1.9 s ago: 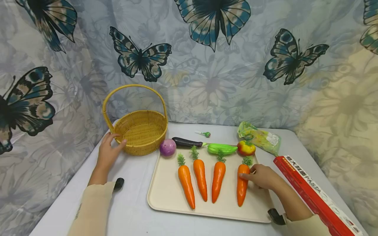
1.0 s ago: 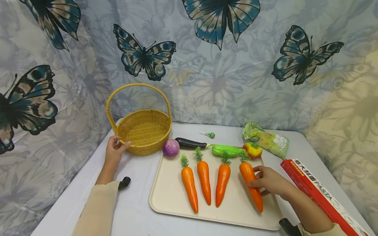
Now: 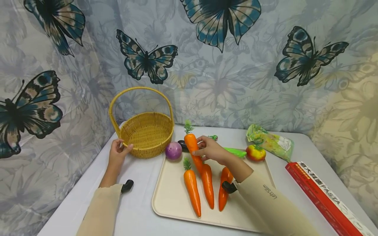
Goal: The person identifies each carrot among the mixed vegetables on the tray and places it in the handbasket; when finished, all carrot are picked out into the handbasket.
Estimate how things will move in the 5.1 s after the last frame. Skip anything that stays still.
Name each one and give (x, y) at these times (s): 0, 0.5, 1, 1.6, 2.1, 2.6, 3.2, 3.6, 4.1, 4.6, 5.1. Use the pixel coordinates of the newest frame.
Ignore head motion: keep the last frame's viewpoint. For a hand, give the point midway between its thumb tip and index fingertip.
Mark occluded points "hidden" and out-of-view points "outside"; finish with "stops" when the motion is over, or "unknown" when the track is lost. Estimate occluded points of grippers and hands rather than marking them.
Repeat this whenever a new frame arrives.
orange toy carrot: (194, 151) (168, 137) (148, 124) (141, 134) (140, 143) stops
orange toy carrot: (224, 184) (224, 184) (224, 184) (224, 184) (224, 184) (224, 184) (224, 184) (224, 184) (228, 187) (231, 188) (224, 177)
right hand: (198, 148) (173, 135) (153, 124) (148, 138) (151, 137) (185, 140) (219, 156) (234, 172) (234, 181) (234, 181) (227, 169)

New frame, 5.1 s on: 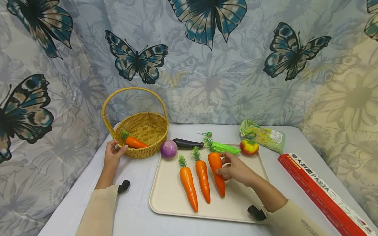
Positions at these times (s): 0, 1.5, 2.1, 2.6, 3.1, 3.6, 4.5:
orange toy carrot: (217, 170) (146, 121) (141, 133) (144, 133) stops
right hand: (222, 164) (152, 119) (152, 131) (159, 132) (184, 143) (201, 156) (208, 173)

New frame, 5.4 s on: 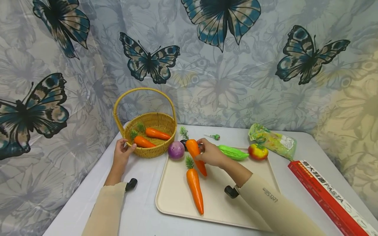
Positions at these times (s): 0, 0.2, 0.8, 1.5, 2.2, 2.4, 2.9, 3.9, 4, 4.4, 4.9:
orange toy carrot: (196, 155) (187, 152) (166, 131) (152, 125) (155, 132) stops
orange toy carrot: (195, 187) (195, 187) (195, 187) (195, 187) (195, 187) (195, 187) (195, 187) (197, 187) (198, 188) (192, 172) (179, 142)
right hand: (200, 152) (191, 149) (169, 130) (155, 123) (159, 129) (165, 130) (191, 149) (200, 186) (200, 186) (196, 171) (182, 141)

